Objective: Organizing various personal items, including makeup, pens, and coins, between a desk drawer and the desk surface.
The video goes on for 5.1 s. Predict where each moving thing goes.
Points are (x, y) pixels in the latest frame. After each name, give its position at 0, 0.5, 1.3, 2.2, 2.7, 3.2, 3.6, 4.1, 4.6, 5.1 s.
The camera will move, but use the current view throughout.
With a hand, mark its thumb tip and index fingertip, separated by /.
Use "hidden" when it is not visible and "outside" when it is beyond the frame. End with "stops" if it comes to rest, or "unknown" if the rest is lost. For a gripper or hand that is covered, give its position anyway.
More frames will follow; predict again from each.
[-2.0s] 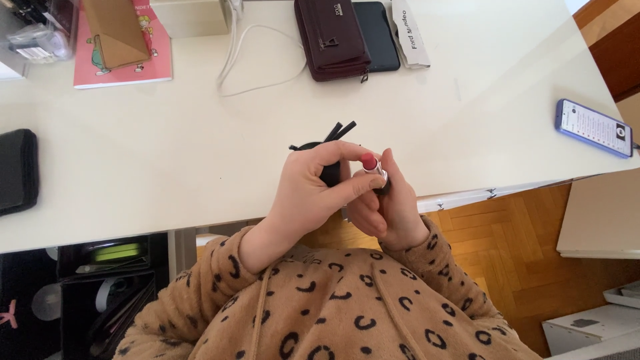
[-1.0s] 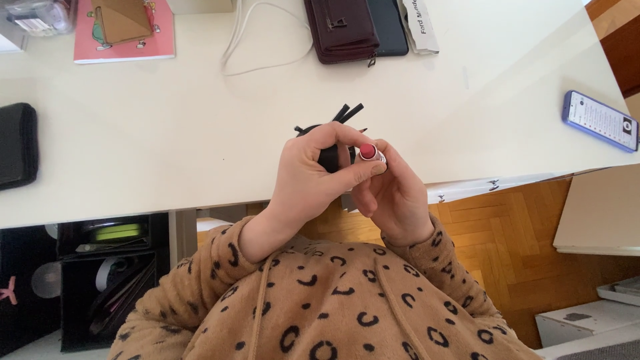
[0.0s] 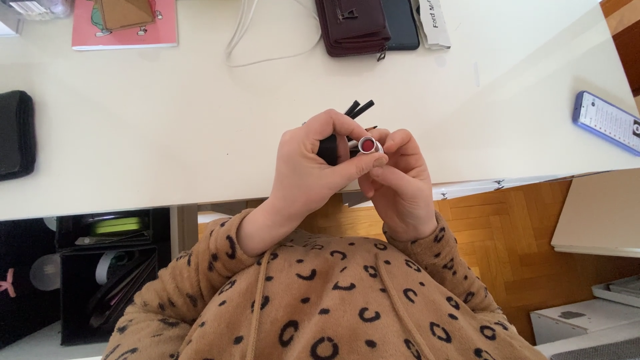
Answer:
red lipstick in black case: (369, 147) (375, 150) (355, 153) (364, 151) (404, 121) (375, 148) (346, 150) (345, 149) (353, 146) (350, 144)
black lipstick cap: (328, 149) (315, 138) (324, 126) (342, 134) hidden hidden hidden hidden hidden hidden
round metal cup: hidden (340, 169) (340, 169) (340, 169) (340, 169) (324, 153) (316, 154) (318, 153) stops
pink Labello lip balm: hidden (334, 168) (334, 168) (334, 168) (334, 168) (324, 163) (319, 161) stops
bunch of makeup pencils: (360, 111) (360, 111) (360, 111) (360, 111) (360, 111) (335, 135) (324, 136) (327, 133) (331, 130) (328, 127)
left hand: (377, 156)/(366, 139) (352, 134)/(340, 132) (306, 97)/(321, 109) (328, 113)/(338, 119) (314, 124)/(300, 61) (338, 215)/(327, 100) (334, 180)/(321, 97) (336, 187)/(320, 95) (335, 198)/(319, 93) (339, 187)/(319, 92)
right hand: (373, 166)/(387, 151) (370, 163)/(381, 142) (346, 152)/(369, 144) (346, 151)/(380, 151) (400, 127)/(418, 100) (370, 156)/(389, 131) (345, 152)/(347, 139) (344, 151)/(351, 140) (353, 149)/(366, 140) (358, 157)/(373, 136)

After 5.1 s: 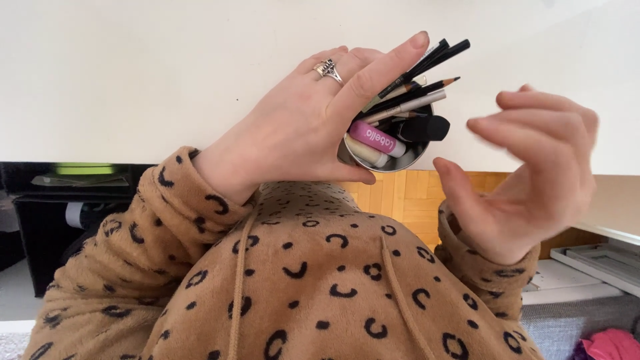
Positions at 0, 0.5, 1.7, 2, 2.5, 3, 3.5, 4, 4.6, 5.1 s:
red lipstick in black case: (424, 129) hidden (395, 123) (398, 122) (402, 121) (406, 120) (418, 115) (416, 115) (420, 116) (424, 117)
round metal cup: (385, 134) (355, 143) (374, 137) (350, 149) (348, 149) (375, 134) (374, 132) (373, 133) (380, 131) (388, 121)
pink Labello lip balm: (376, 138) hidden (401, 143) (400, 143) (399, 143) (398, 143) hidden hidden (404, 140) (406, 142)
cream lip balm tube: (366, 152) hidden (365, 150) (389, 143) (435, 129) (488, 114) (385, 146) (369, 157) stops
bunch of makeup pencils: (402, 100) (434, 54) (391, 104) (428, 58) (434, 61) (401, 96) (402, 95) (401, 95) (403, 96) (394, 96)
long black eyeliner pencil: (416, 68) (428, 51) (410, 71) (421, 58) (425, 41) (418, 50) (417, 42) (417, 40) (419, 43) (400, 63)
left hand: (383, 171)/(412, 46) (388, 153)/(406, 41) (390, 161)/(406, 38) (379, 162)/(400, 39) (388, 160)/(396, 40) (377, 177)/(398, 36) (377, 186)/(400, 38) (399, 157)/(402, 41) (373, 192)/(401, 38) (381, 187)/(391, 26)
right hand: (434, 152)/(471, 132) (389, 112)/(378, 141) (398, 145)/(411, 146) (371, 123)/(377, 145) (359, 136)/(360, 124) (486, 128)/(504, 92) (396, 153)/(404, 149) (389, 156)/(386, 155) (491, 117)/(479, 109) (422, 71)/(426, 54)

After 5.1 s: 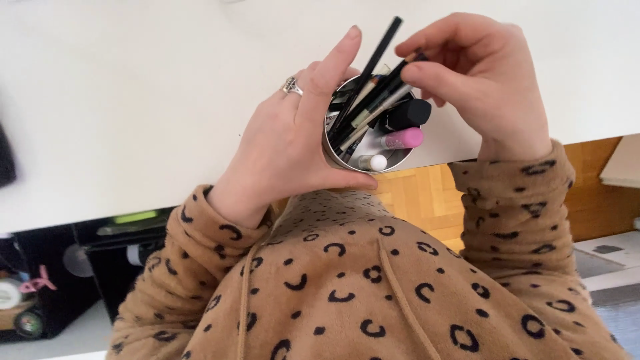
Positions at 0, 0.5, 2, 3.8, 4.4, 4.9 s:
red lipstick in black case: (407, 114) (407, 114) (406, 115) hidden (239, 288) (245, 260)
round metal cup: (370, 125) (367, 124) (364, 128) (330, 153) (202, 305) (206, 275)
pink Labello lip balm: (398, 140) (397, 140) (394, 142) hidden (245, 305) (247, 277)
cream lip balm tube: (371, 162) (372, 162) (376, 162) hidden (247, 321) (248, 292)
bunch of makeup pencils: (380, 98) (377, 102) (377, 111) hidden (206, 276) (211, 246)
long black eyeliner pencil: (370, 68) (355, 76) (377, 98) hidden (203, 269) (213, 242)
small frosted round jar: (79, 260) (79, 260) (79, 260) (79, 260) (79, 260) (121, 187)
left hand: (384, 188)/(349, 38) (381, 184)/(346, 44) (378, 193)/(346, 70) outside (129, 274)/(140, 281) (163, 226)/(162, 224)
right hand: (401, 69)/(402, 51) (391, 65)/(383, 53) (522, 79)/(539, 17) (314, 160)/(284, 98) (256, 299)/(184, 276) (247, 275)/(203, 236)

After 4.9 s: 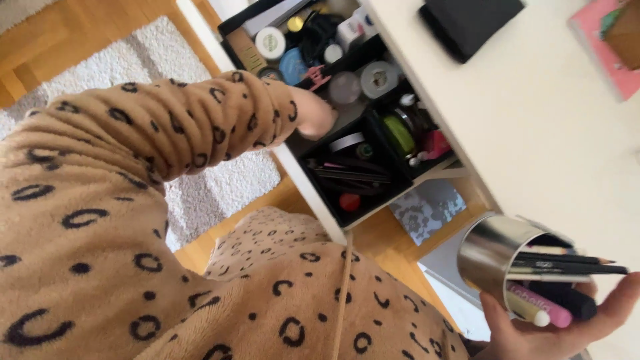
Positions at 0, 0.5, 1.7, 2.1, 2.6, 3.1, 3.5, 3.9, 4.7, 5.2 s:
red lipstick in black case: (570, 301) (511, 275) (334, 119) hidden hidden hidden hidden (324, 134) stops
round metal cup: (515, 266) (458, 247) (315, 112) (307, 119) (310, 123) (304, 132) (302, 126) stops
pink Labello lip balm: (542, 304) (490, 286) (325, 134) (315, 139) hidden hidden hidden (317, 143) stops
cream lip balm tube: (527, 310) (470, 292) (309, 137) (302, 141) hidden hidden hidden (309, 145) stops
bunch of makeup pencils: (560, 266) (500, 241) (327, 109) (317, 117) (307, 121) (298, 130) (298, 126) (307, 120) stops
long black eyeliner pencil: (570, 268) (493, 234) (319, 101) (307, 111) hidden hidden hidden hidden hidden hidden
pink hair claw clip: (317, 78) hidden (248, 29) (244, 36) (250, 37) (255, 38) (274, 37) (311, 69) (324, 75) (321, 81)
right hand: (486, 285)/outside (433, 279)/(534, 255) (300, 145)/(325, 75) (295, 149)/(313, 86) (290, 149)/(322, 103) (298, 155)/(312, 113) (294, 145)/(301, 105) (340, 151)/(351, 116) (401, 201)/(410, 187) (406, 197)/(407, 193)

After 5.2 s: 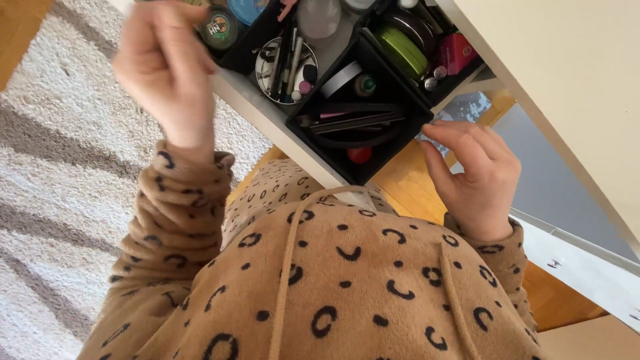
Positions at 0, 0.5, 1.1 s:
left hand: (162, 7)/(203, 19) (68, 40)/(158, 41) (81, 45)/(166, 47)
right hand: (426, 136)/(427, 133) (406, 130)/(402, 129) (434, 88)/(432, 85)

